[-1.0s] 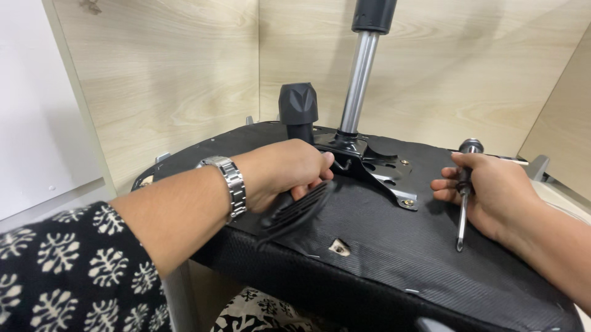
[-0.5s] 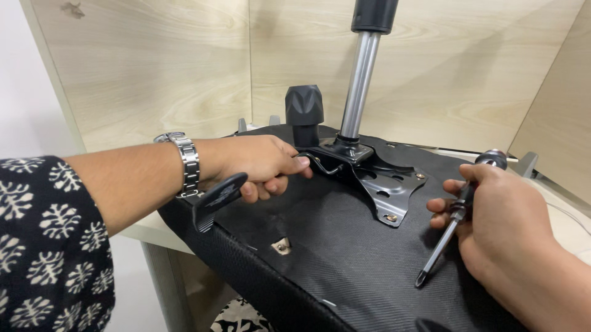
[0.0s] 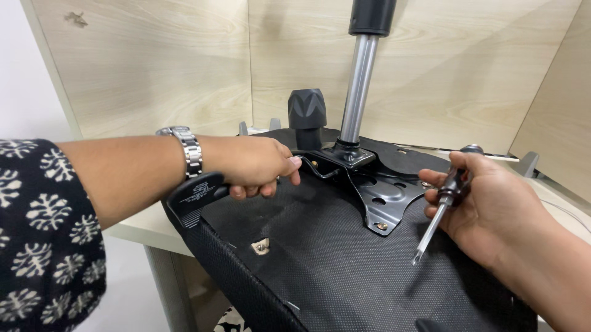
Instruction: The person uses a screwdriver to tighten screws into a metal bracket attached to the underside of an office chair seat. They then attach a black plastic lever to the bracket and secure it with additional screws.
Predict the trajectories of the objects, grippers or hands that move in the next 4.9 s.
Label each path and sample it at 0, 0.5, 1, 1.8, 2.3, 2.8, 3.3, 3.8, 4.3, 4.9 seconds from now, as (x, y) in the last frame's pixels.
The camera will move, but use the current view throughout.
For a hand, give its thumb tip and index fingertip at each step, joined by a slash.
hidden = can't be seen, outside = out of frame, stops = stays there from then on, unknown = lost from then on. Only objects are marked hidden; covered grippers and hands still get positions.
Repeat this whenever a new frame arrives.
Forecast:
red and black screwdriver: (449, 196) (448, 209) (416, 195) (424, 183) (404, 183) (386, 126) (363, 125) (356, 124) (354, 122) (337, 125)
left hand: (299, 160)/(291, 184) (296, 160)/(284, 181) (281, 159)/(275, 177) (306, 166)/(264, 169) (290, 148)/(265, 160) (325, 138)/(329, 135) (346, 161)/(350, 171) (354, 170)/(352, 172) (350, 166)/(345, 169) (348, 168)/(334, 177)
right hand: (462, 158)/(448, 167) (465, 168)/(453, 180) (441, 153)/(423, 177) (445, 145)/(432, 168) (428, 150)/(410, 169) (396, 78)/(394, 100) (365, 82)/(358, 93) (357, 87)/(364, 69) (357, 90)/(362, 64) (339, 114)/(345, 82)

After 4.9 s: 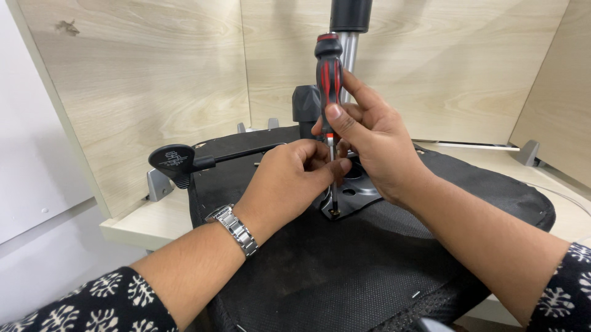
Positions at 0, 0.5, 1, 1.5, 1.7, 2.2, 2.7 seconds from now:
left hand: (344, 165)/(330, 175) (337, 161)/(338, 170) (343, 164)/(338, 176) (342, 165)/(341, 173) (339, 166)/(338, 175) (348, 176)/(338, 180) (344, 175)/(346, 173)
right hand: (331, 109)/(335, 74) (334, 106)/(320, 112) (324, 122)/(322, 112) (342, 106)/(316, 107) (329, 118)/(318, 110) (315, 129)/(339, 113) (331, 112)/(324, 114)

